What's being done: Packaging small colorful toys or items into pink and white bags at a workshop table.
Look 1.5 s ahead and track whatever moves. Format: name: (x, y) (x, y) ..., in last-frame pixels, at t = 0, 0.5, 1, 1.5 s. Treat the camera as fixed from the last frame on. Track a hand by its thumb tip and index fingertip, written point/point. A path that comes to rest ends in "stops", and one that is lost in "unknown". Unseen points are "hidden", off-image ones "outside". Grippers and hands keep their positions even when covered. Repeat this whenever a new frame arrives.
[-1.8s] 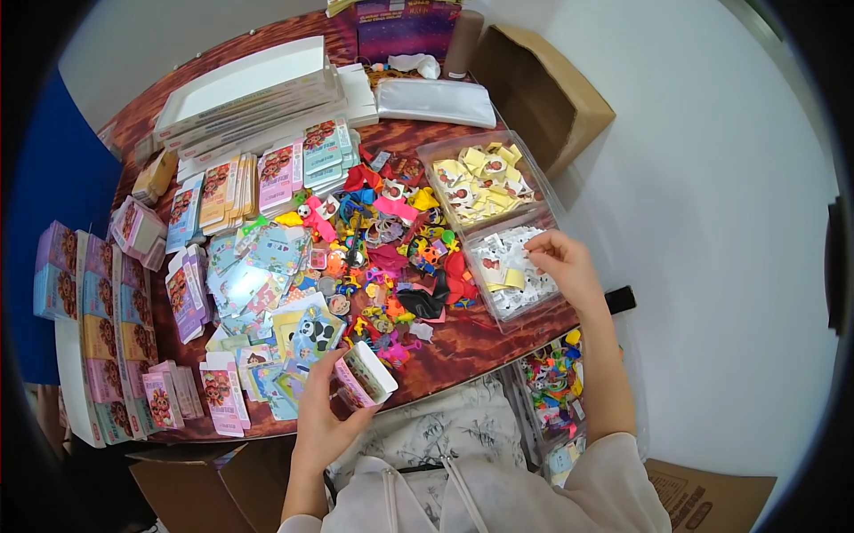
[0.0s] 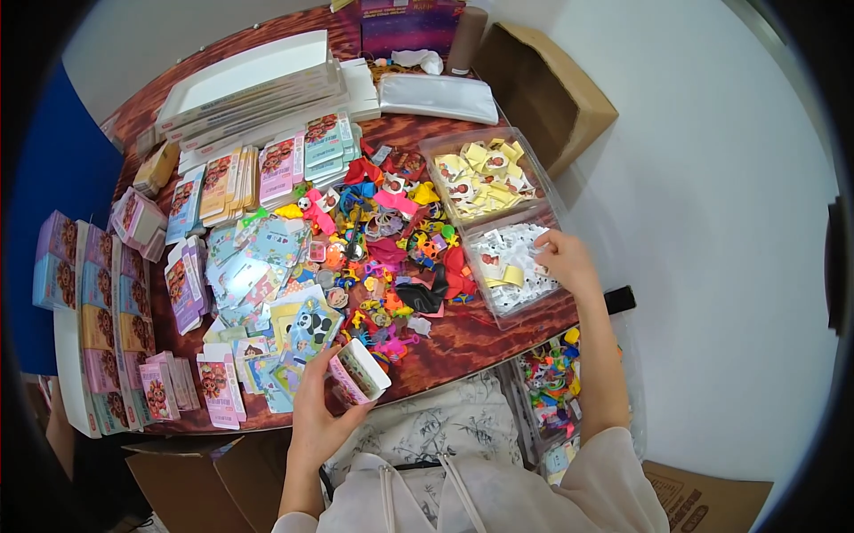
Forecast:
right hand: (539, 259)/(543, 254) (541, 255)/(545, 249) (549, 237)/(550, 237) (553, 243)/(549, 241)

